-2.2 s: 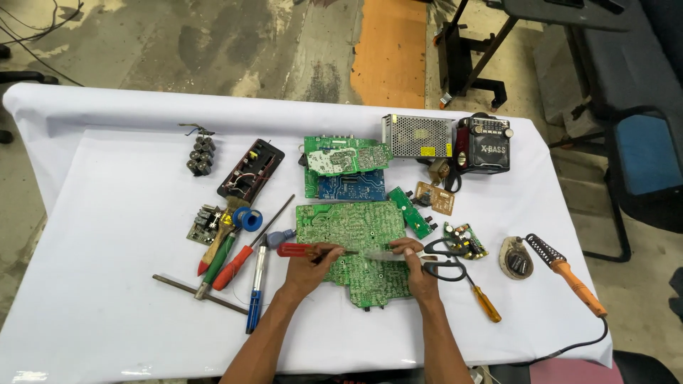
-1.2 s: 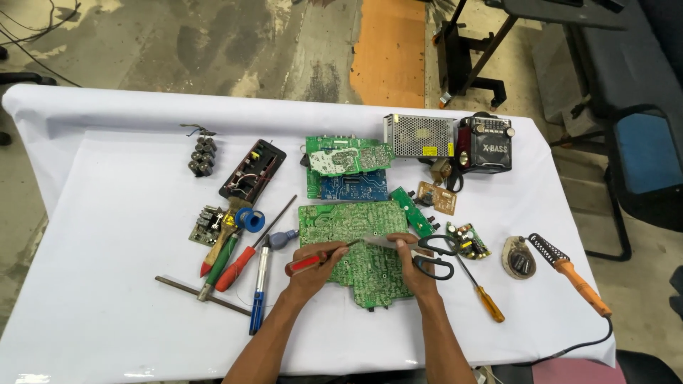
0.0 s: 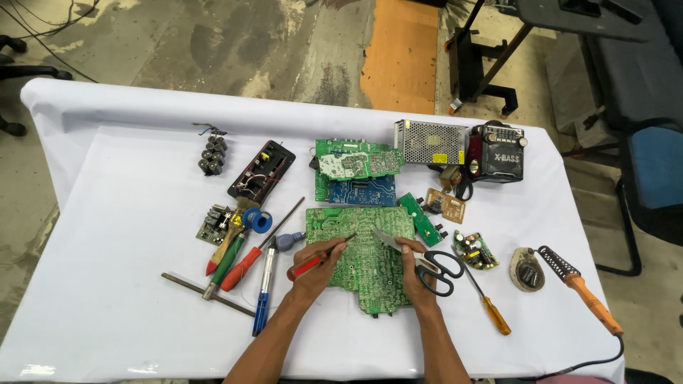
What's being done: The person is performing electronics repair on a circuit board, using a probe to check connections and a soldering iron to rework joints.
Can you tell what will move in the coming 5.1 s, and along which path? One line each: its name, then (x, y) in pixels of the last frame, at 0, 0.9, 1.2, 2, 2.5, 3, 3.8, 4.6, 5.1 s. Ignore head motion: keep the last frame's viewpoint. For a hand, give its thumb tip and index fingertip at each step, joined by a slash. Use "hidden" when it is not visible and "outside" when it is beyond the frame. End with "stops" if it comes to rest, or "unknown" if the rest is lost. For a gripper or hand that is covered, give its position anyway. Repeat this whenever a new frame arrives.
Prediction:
screwdriver with translucent red handle: (320, 257) (321, 263) (322, 265) (306, 304) (281, 304) (296, 303) (277, 295) stops
black-handled scissors: (419, 259) (369, 268) (389, 269) (463, 305) (457, 295) stops
blue and silver desoldering pump: (265, 288) (265, 288) (265, 288) (265, 288) (265, 288) (265, 288) (265, 288) (258, 272) (249, 274)
left hand: (342, 243)/(343, 238) (343, 245)/(336, 239) (344, 246)/(341, 241) (328, 282)/(325, 273) (280, 297)/(292, 273) (300, 288)/(301, 280) (273, 275)/(262, 262) (267, 275)/(258, 270) (250, 278)/(241, 267)
right hand: (407, 245)/(395, 238) (373, 259)/(367, 251) (389, 262)/(381, 255) (455, 294)/(449, 285) (475, 292)/(451, 277) (451, 304)/(450, 279) (482, 304)/(484, 283) (505, 312)/(509, 306) (475, 302)/(482, 291)

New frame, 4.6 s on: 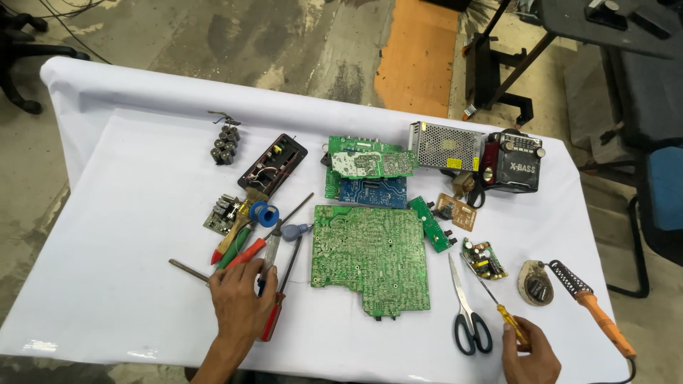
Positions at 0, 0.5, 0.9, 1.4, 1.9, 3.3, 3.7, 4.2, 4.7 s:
screwdriver with translucent red handle: (281, 293) (281, 293) (281, 293) (292, 294) (415, 322) (473, 296) stops
yellow-handled screwdriver: (499, 307) (484, 299) (495, 292) stops
blue and silver desoldering pump: (265, 268) (255, 267) (252, 258) (270, 264) stops
stubby gray-blue screwdriver: (295, 230) (295, 230) (295, 230) (295, 230) (295, 230) (295, 230) (295, 230) (304, 228) (298, 265)
left hand: (272, 269)/(263, 264) (254, 271)/(246, 260) (289, 285)/(269, 285) (295, 307)/(286, 308) (401, 346)/(416, 323) (253, 273)/(242, 263) (250, 264)/(233, 262) (301, 237)/(293, 232) (304, 270)/(289, 271)
right hand: (510, 325)/(514, 319) (480, 312)/(488, 302) (415, 309)/(416, 294) (465, 308)/(470, 294) (414, 329)/(408, 303) (464, 309)/(468, 298) (463, 310)/(467, 297) (461, 312)/(464, 300) (454, 311)/(458, 297)

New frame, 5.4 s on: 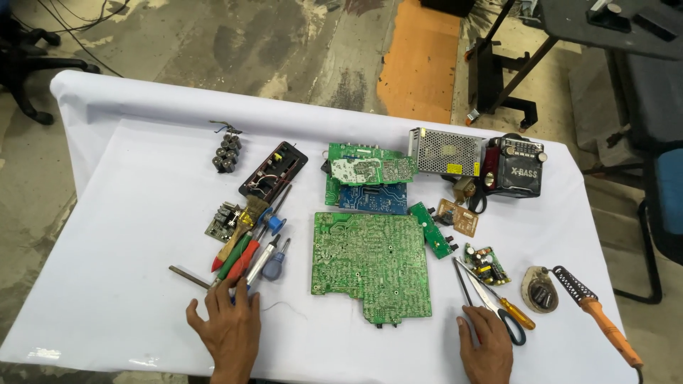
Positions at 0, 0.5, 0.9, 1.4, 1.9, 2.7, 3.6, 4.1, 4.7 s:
yellow-handled screwdriver: (501, 299) (504, 299) (502, 300) (508, 301) (526, 304) (374, 294) (429, 268) (429, 267) (411, 284)
blue and silver desoldering pump: (254, 272) (259, 277) (248, 270) (227, 246) (265, 232) (337, 297) (349, 258) (348, 262) (347, 268)
left hand: (251, 294)/(241, 282) (247, 286)/(239, 285) (245, 279)/(238, 276) (219, 255)/(233, 247) (250, 252)/(249, 233) (347, 310)/(342, 292) (359, 268)/(357, 252) (360, 268)/(356, 255) (363, 269)/(357, 259)
right hand: (461, 319)/(466, 307) (519, 326)/(532, 311) (517, 320)/(519, 304) (525, 320)/(529, 308) (594, 318)/(577, 302) (371, 302)/(366, 286) (422, 267)/(419, 265) (412, 260)/(403, 257) (393, 268)/(387, 263)

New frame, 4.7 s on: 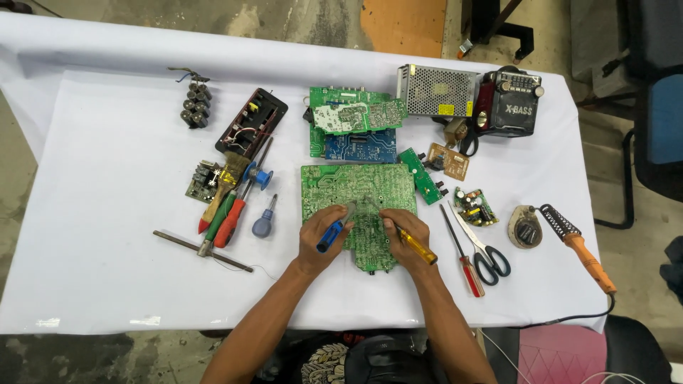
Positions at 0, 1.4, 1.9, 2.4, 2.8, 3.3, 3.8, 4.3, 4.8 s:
yellow-handled screwdriver: (403, 235) (406, 232) (406, 232) (407, 229) (408, 231) (410, 232) (415, 227) (410, 215) (409, 217)
blue and silver desoldering pump: (336, 227) (340, 229) (340, 228) (339, 228) (337, 229) (338, 230) (336, 225) (331, 207) (328, 208)
left hand: (354, 221)/(348, 211) (357, 223)/(351, 216) (357, 223)/(350, 217) (355, 221)/(350, 214) (353, 221)/(347, 215) (355, 223)/(350, 216) (352, 221)/(345, 214) (346, 204)/(341, 197) (344, 202)/(339, 195)
right hand: (385, 217)/(378, 213) (391, 216)/(381, 215) (392, 217)/(382, 213) (391, 214)/(384, 212) (389, 213)/(383, 212) (392, 212)/(383, 210) (395, 212)/(384, 213) (390, 199)/(378, 198) (389, 202)/(379, 202)

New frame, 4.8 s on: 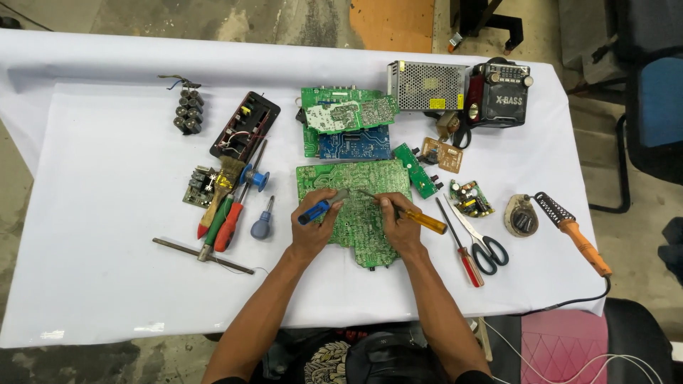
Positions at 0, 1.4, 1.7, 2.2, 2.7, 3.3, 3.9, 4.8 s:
right hand: (384, 197)/(374, 198) (401, 196)/(391, 196) (394, 199)/(383, 198) (390, 200)/(381, 200) (390, 201)/(380, 201) (388, 203)/(378, 205) stops

